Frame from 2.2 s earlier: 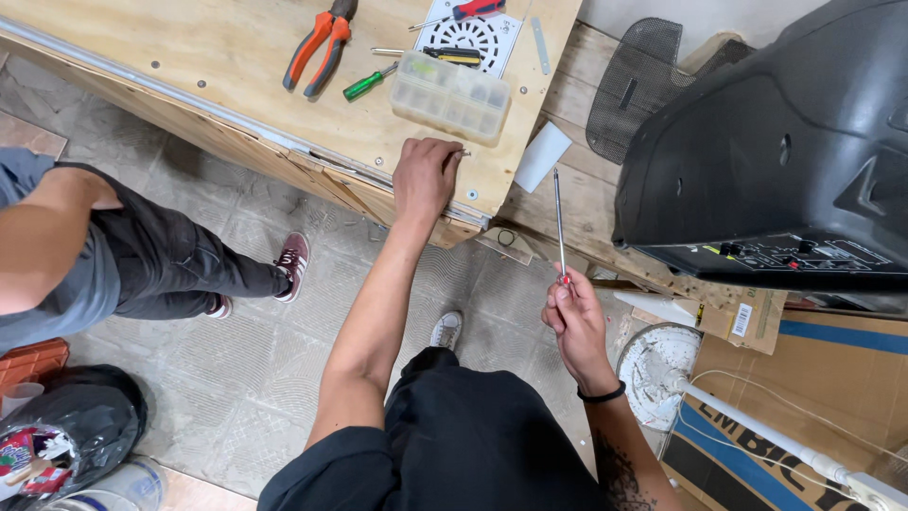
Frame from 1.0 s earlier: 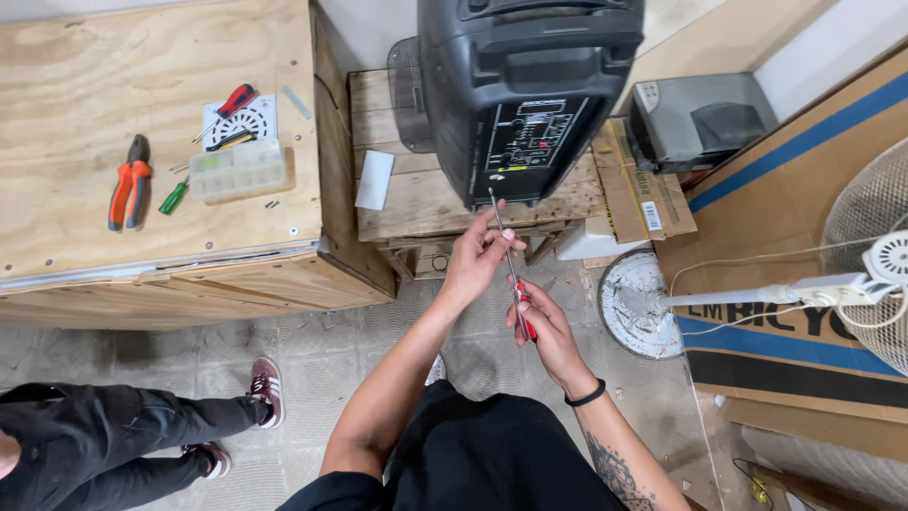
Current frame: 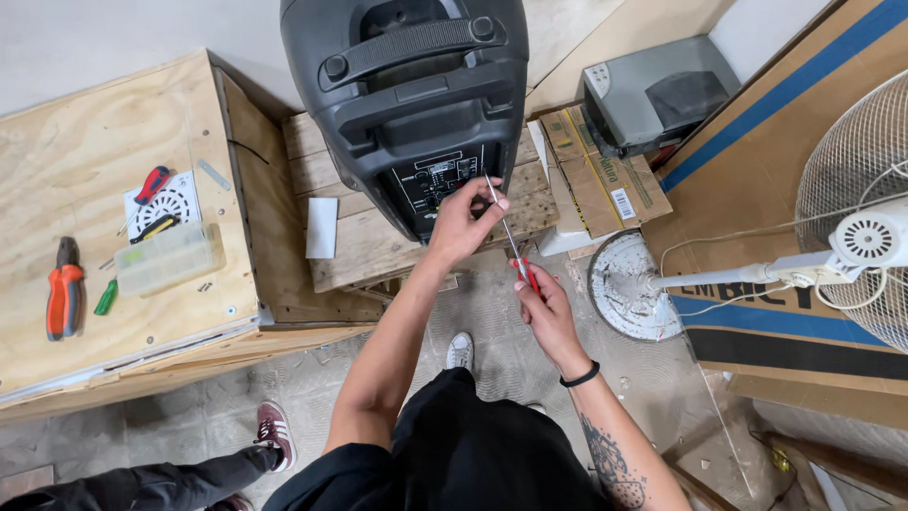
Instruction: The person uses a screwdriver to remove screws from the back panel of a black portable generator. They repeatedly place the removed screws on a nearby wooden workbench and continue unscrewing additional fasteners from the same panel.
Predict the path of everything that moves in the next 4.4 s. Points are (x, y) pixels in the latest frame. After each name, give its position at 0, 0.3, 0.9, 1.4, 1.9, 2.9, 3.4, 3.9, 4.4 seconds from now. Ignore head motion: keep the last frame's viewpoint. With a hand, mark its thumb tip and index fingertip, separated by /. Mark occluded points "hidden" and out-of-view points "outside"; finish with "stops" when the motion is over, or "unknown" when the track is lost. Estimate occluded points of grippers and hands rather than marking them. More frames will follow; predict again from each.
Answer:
left hand: (507, 206)/(502, 182) (505, 203)/(501, 180) (499, 190)/(504, 178) stops
right hand: (517, 285)/(512, 260) (509, 286)/(504, 260) (523, 273)/(494, 269) (526, 277)/(497, 273) (525, 280)/(501, 272) (519, 280)/(505, 272) (516, 279)/(501, 273) (510, 285)/(512, 267) (520, 276)/(502, 268)

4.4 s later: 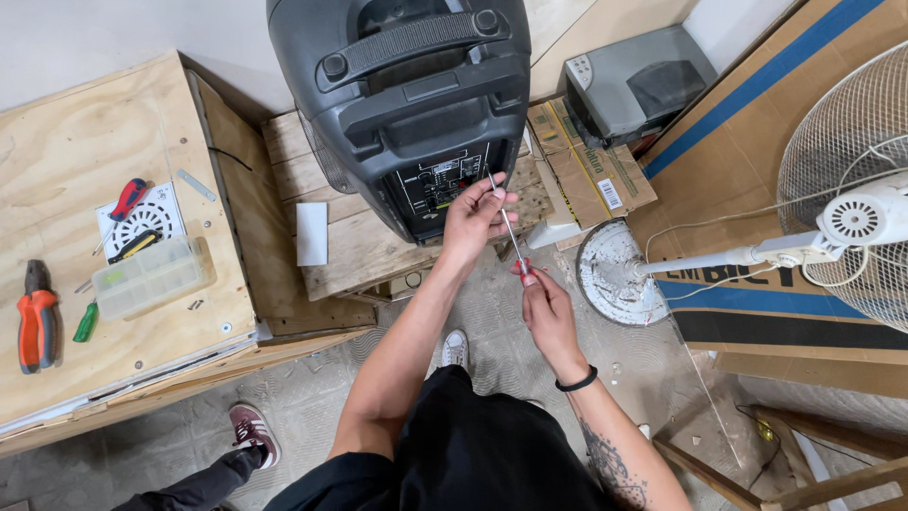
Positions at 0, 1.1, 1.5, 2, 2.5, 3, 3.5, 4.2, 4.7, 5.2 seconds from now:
right hand: (529, 278)/(509, 270) (529, 278)/(502, 271) (534, 274)/(507, 268) (536, 276)/(502, 270) (529, 281)/(497, 281) (537, 281)/(502, 277) (537, 283)/(506, 273) (517, 289)/(525, 267) stops

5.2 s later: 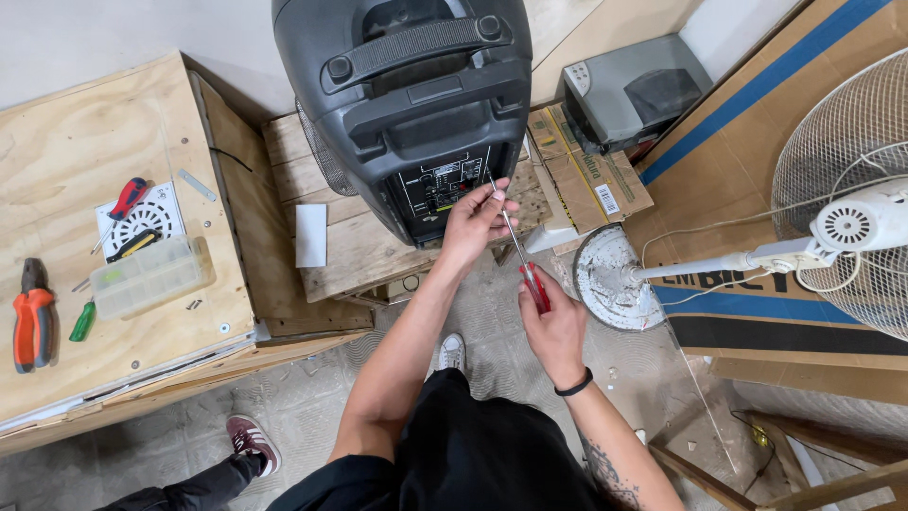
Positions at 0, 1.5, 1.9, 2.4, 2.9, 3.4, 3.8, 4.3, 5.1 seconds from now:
long red-handled screwdriver: (518, 248) (531, 288) (533, 330) (471, 353) (404, 338) (385, 338) (391, 338) stops
small metal screw: (490, 177) (488, 209) (424, 284) (245, 345) (203, 309) hidden hidden hidden hidden
left hand: (501, 193)/(507, 181) (486, 203)/(491, 193) (428, 286)/(425, 284) (250, 350)/(246, 339) (204, 308)/(198, 312) (207, 308)/(200, 310) (197, 311)/(193, 303) (204, 317)/(199, 309) (202, 300)/(195, 296)
right hand: (524, 289)/(530, 267) (540, 322)/(544, 297) (552, 354)/(553, 344) (495, 368)/(492, 356) (421, 352)/(420, 340) (401, 351)/(400, 341) (407, 352)/(408, 342) stops

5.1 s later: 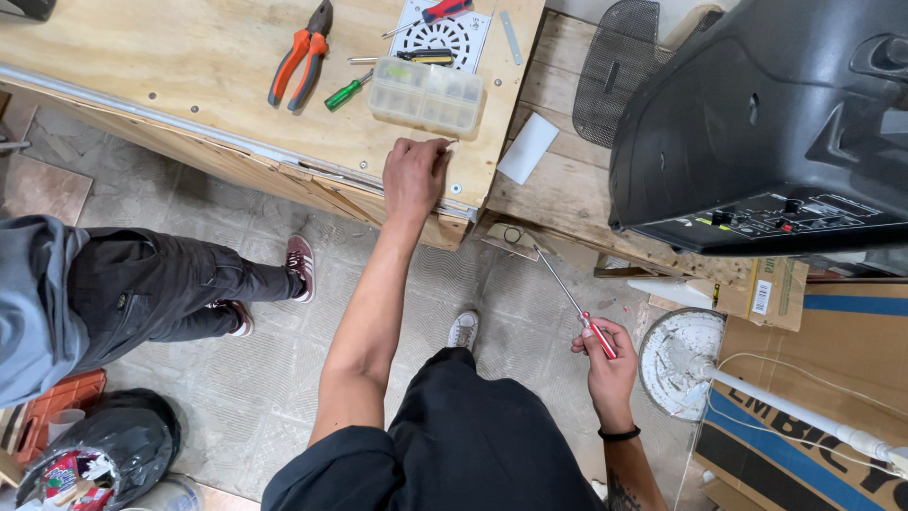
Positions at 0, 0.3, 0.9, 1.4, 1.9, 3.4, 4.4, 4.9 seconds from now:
long red-handled screwdriver: (577, 307) (575, 303) (600, 306) (652, 349) (705, 323) (706, 290) (694, 290) (695, 291)
left hand: (448, 152)/(444, 145) (443, 152)/(440, 136) (515, 248)/(514, 239) (664, 321)/(663, 285) (742, 288)/(746, 238) (741, 230)/(752, 223) (735, 230)/(743, 220) (730, 235)/(739, 227)
right hand: (588, 330)/(590, 321) (585, 326)/(587, 316) (621, 335)/(615, 319) (638, 397)/(645, 360) (701, 359)/(686, 327) (701, 323)/(675, 290) (692, 326)/(665, 295) (693, 331)/(671, 300)

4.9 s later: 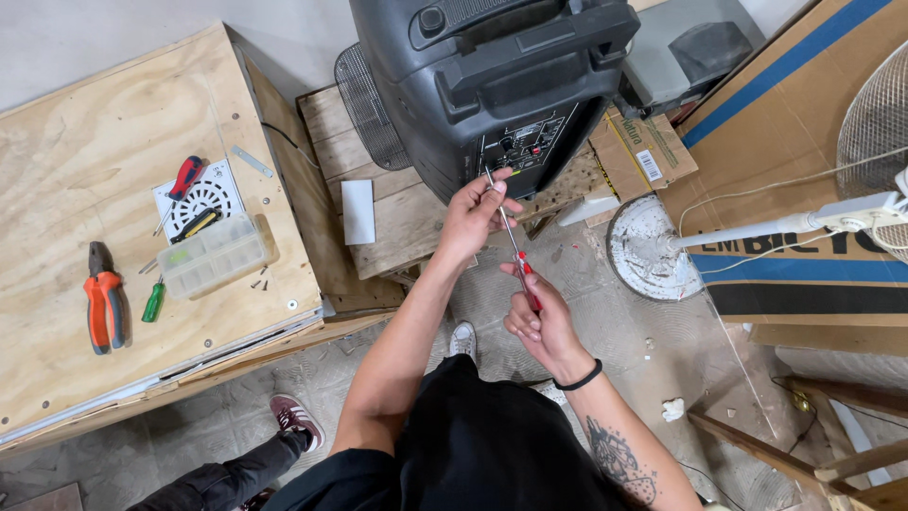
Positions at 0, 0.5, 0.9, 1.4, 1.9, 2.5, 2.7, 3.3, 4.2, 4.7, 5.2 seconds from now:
right hand: (530, 278)/(503, 264) (533, 274)/(510, 270) (545, 270)/(517, 258) (544, 272)/(513, 257) (540, 272)/(508, 264) (542, 270)/(510, 267) (530, 273)/(528, 259) (530, 273)/(537, 252) (529, 279)/(519, 262) (525, 283)/(516, 263) (534, 277)/(529, 259)

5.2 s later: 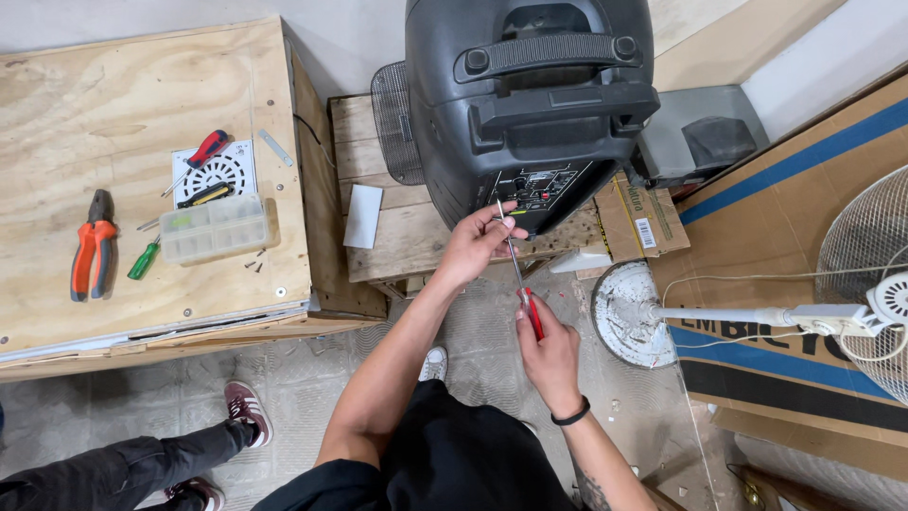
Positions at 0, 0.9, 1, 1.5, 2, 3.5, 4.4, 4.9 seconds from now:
long red-handled screwdriver: (519, 275) (520, 279) (518, 277) (519, 274) (518, 272) (526, 309) (448, 320) (428, 320)
small metal screw: hidden hidden hidden hidden (499, 198) (498, 213) (263, 274) (259, 265)
left hand: (511, 221)/(516, 203) (510, 219)/(517, 204) (513, 221)/(517, 202) (509, 216)/(513, 198) (511, 215)/(516, 198) (495, 220)/(501, 208) (263, 282)/(259, 275) (261, 275)/(258, 274)
right hand: (521, 313)/(520, 296) (530, 314)/(511, 300) (518, 319)/(527, 296) (522, 316)/(532, 295) (523, 316)/(530, 290) (533, 350)/(535, 330) (466, 350)/(467, 334) (442, 351)/(443, 335)

